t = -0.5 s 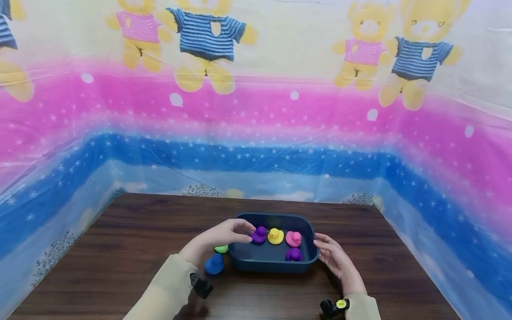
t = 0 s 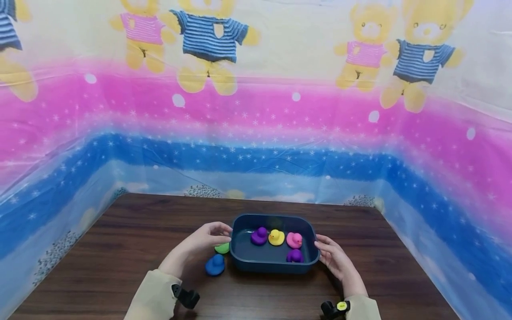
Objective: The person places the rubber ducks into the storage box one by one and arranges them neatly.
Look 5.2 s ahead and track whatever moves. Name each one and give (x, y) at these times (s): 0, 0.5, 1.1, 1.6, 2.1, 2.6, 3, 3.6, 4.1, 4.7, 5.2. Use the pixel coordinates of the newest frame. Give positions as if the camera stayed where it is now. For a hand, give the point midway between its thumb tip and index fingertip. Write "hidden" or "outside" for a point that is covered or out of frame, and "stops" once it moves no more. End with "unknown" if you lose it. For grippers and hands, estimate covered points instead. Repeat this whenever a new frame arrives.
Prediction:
blue rubber duck: (215, 265) (215, 265) (215, 265) (215, 264) (207, 253) (205, 243) (210, 235) (243, 222) (267, 239) (275, 252) (278, 255)
left hand: (228, 231) (219, 247) (215, 257) (216, 257) (210, 246) (206, 235) (211, 227) (240, 216) (266, 233) (274, 244) (274, 249)

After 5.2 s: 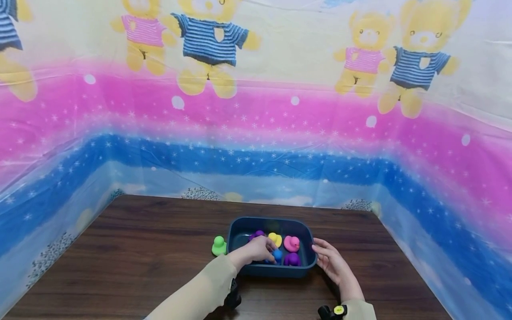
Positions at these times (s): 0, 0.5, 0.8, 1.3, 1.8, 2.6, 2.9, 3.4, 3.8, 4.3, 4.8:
green rubber duck: (219, 246) (219, 246) (219, 246) (219, 246) (219, 246) (219, 246) (219, 247) (218, 244) (211, 239) (208, 238) (206, 232)
left hand: (272, 252) (270, 247) (264, 234) (236, 215) (220, 224) (218, 235) (218, 238) (216, 238) (210, 232) (206, 231) (204, 225)

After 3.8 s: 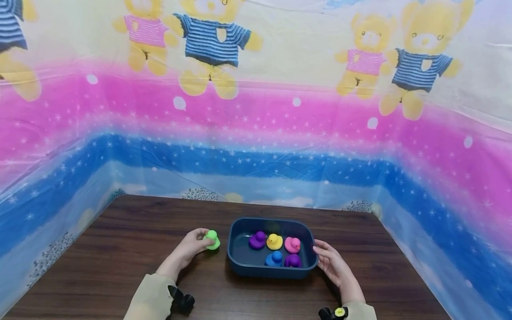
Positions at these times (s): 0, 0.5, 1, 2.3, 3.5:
green rubber duck: (212, 240) (209, 239) (207, 233) (256, 232) (261, 256)
left hand: (211, 233) (207, 231) (205, 225) (251, 224) (257, 250)

